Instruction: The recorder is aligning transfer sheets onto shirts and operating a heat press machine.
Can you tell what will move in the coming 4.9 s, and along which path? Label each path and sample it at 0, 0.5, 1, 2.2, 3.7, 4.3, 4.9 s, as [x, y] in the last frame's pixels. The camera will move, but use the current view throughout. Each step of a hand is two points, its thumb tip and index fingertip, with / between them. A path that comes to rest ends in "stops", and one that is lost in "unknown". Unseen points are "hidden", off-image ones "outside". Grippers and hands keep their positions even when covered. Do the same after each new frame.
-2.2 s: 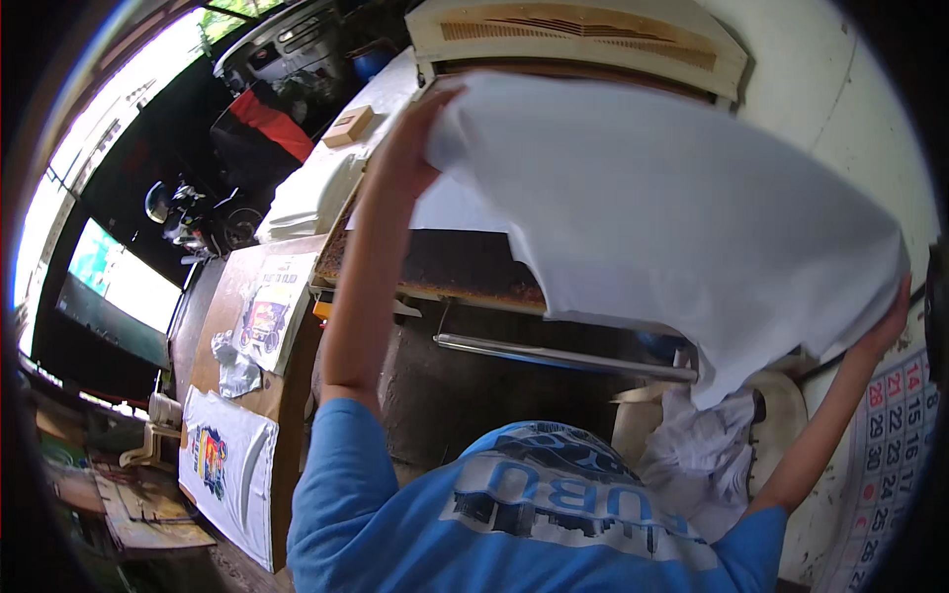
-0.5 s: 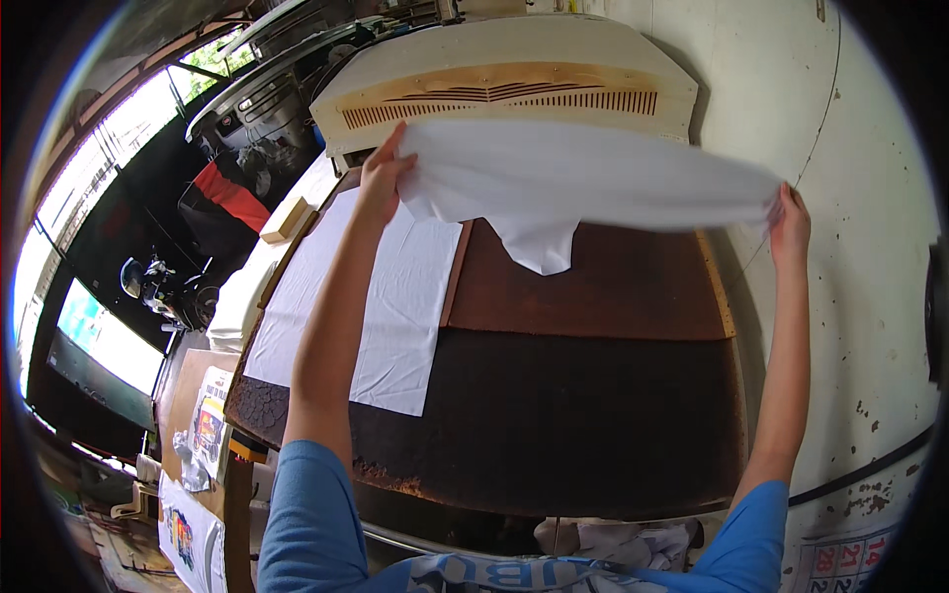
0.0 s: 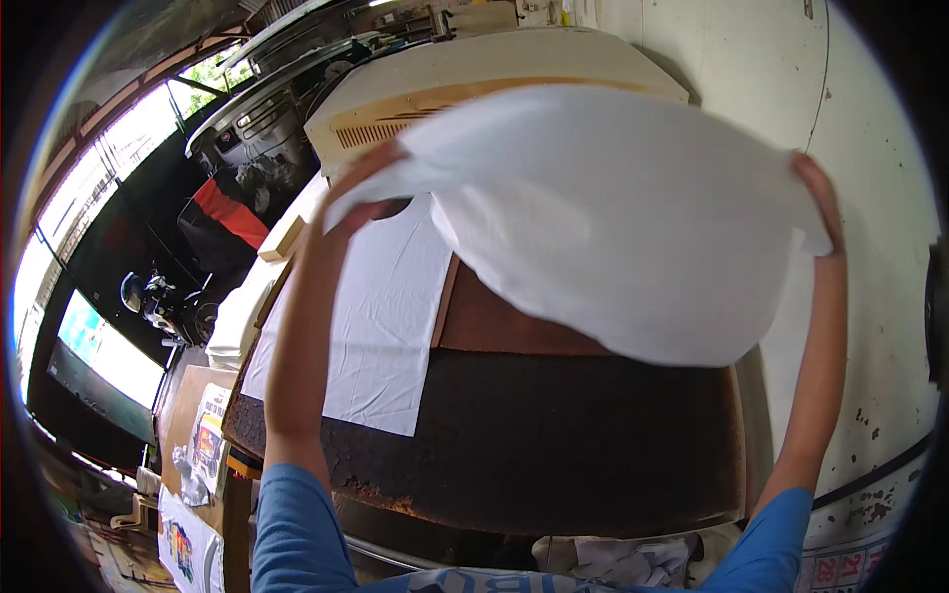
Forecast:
white shirt panel: [608, 222] [589, 137] [574, 297] [570, 323] stops
left hand: [399, 157]/[407, 139] [387, 111]/[376, 83] [447, 334]/[439, 306] [382, 443]/[382, 427] [202, 511]/[202, 505] [231, 482]/[230, 477] [224, 480]/[224, 473]
right hand: [796, 158]/[785, 161] [794, 154]/[783, 150] [715, 319]/[712, 324] [707, 416]/[713, 415] [116, 475]/[113, 492] [149, 428]/[159, 430] [159, 431]/[162, 432]

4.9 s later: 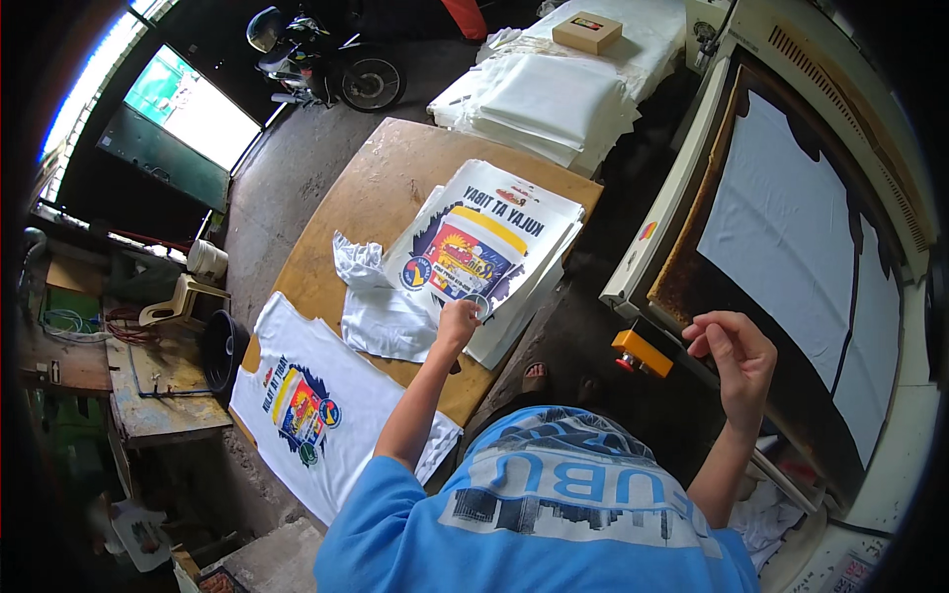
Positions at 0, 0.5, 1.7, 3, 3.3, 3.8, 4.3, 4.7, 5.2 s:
printed transfer sheet: [483, 245] [482, 246] [614, 210] [795, 213] [803, 210] [800, 206] [796, 199] stops
left hand: [476, 322]/[479, 310] [477, 326]/[481, 309] [572, 171]/[577, 157] [746, 203]/[738, 194] [751, 206]/[748, 191] [749, 202]/[745, 188] [746, 201]/[744, 190] [552, 222]/[554, 215] [516, 318]/[500, 298]
right hand: [717, 327]/[703, 321] [698, 312]/[685, 307] [691, 290]/[645, 279] [820, 281]/[824, 279] [827, 284]/[833, 277] [823, 281]/[826, 277] [827, 290]/[830, 286] [833, 354]/[835, 350] [797, 337]/[796, 332]

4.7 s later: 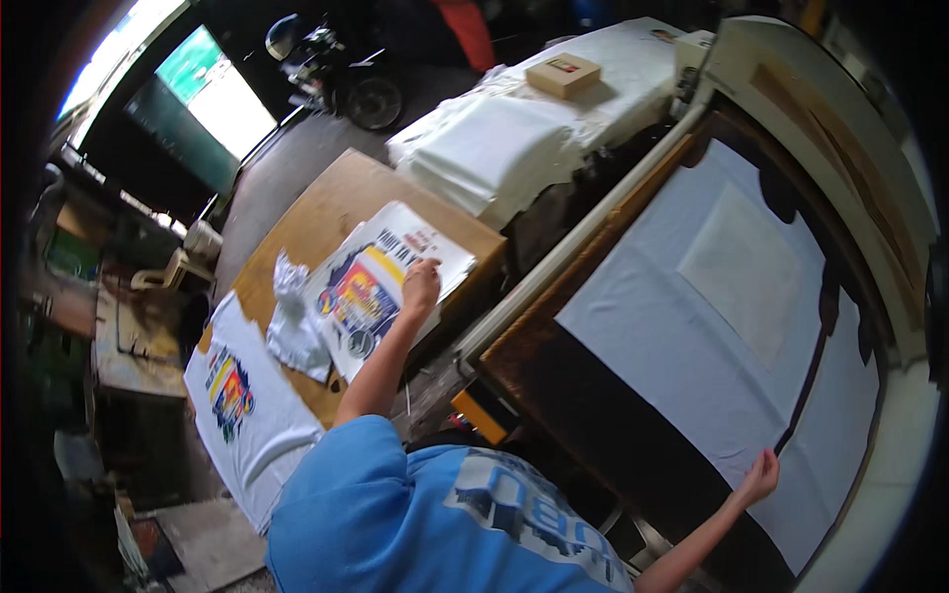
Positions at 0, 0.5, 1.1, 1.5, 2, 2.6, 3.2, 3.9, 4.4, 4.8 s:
printed transfer sheet: [378, 285] [374, 289] [367, 290] [372, 288] [364, 298] [367, 306] [359, 302] [347, 300] [350, 299] [330, 296]
left hand: [437, 272]/[442, 265] [399, 356]/[389, 335] [388, 347]/[391, 336] [377, 336]/[385, 326] [379, 356]/[381, 344] [384, 382]/[385, 368] [376, 382]/[377, 367] [373, 370]/[379, 365] [373, 367]/[378, 366] [308, 327]/[309, 322]
right hand: [763, 453]/[767, 449] [692, 434]/[694, 428] [626, 462]/[628, 453] [617, 491]/[618, 482] [534, 443]/[534, 435] [405, 370]/[401, 378] [387, 370]/[386, 372] [381, 361]/[380, 360] [380, 362]/[384, 358] [421, 357]/[424, 357]

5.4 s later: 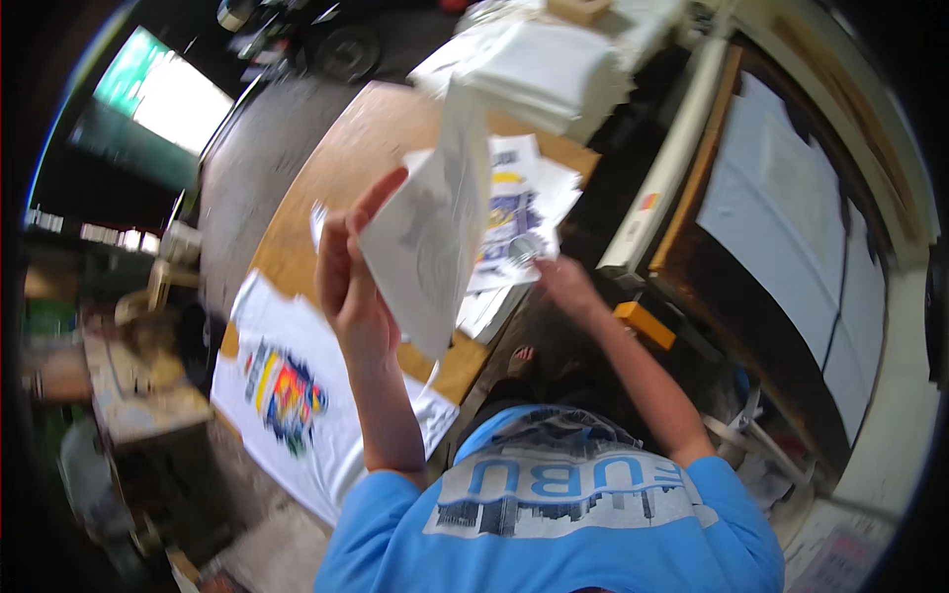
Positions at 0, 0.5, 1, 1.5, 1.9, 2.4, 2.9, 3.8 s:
printed transfer sheet: [433, 230] [804, 392] [878, 462] [902, 381] [880, 327] [863, 326] [866, 316] [864, 313]
printed transfer sheet: [509, 215] [464, 216] stops
left hand: [348, 236]/[371, 216] [848, 353]/[836, 357] unknown
right hand: [538, 268]/[536, 260] [692, 396]/[626, 383] [786, 477]/[770, 453] [868, 431]/[870, 420] [871, 371]/[870, 370] [858, 368]/[858, 364] [863, 360]/[863, 355] [857, 359]/[858, 357]

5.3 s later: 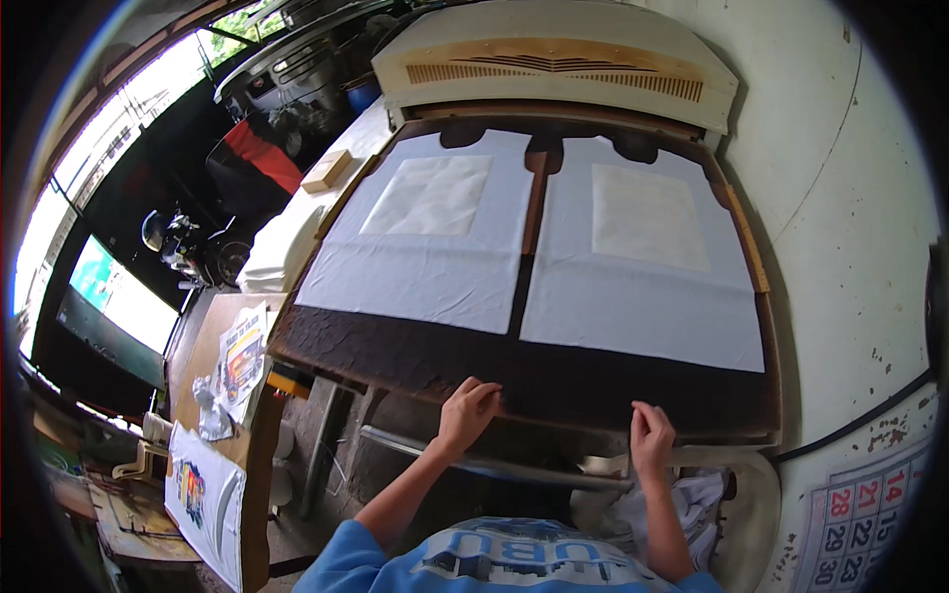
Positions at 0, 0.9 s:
left hand: [495, 393]/[497, 387] [428, 417]/[426, 418]
right hand: [643, 408]/[640, 403] [600, 434]/[600, 448]

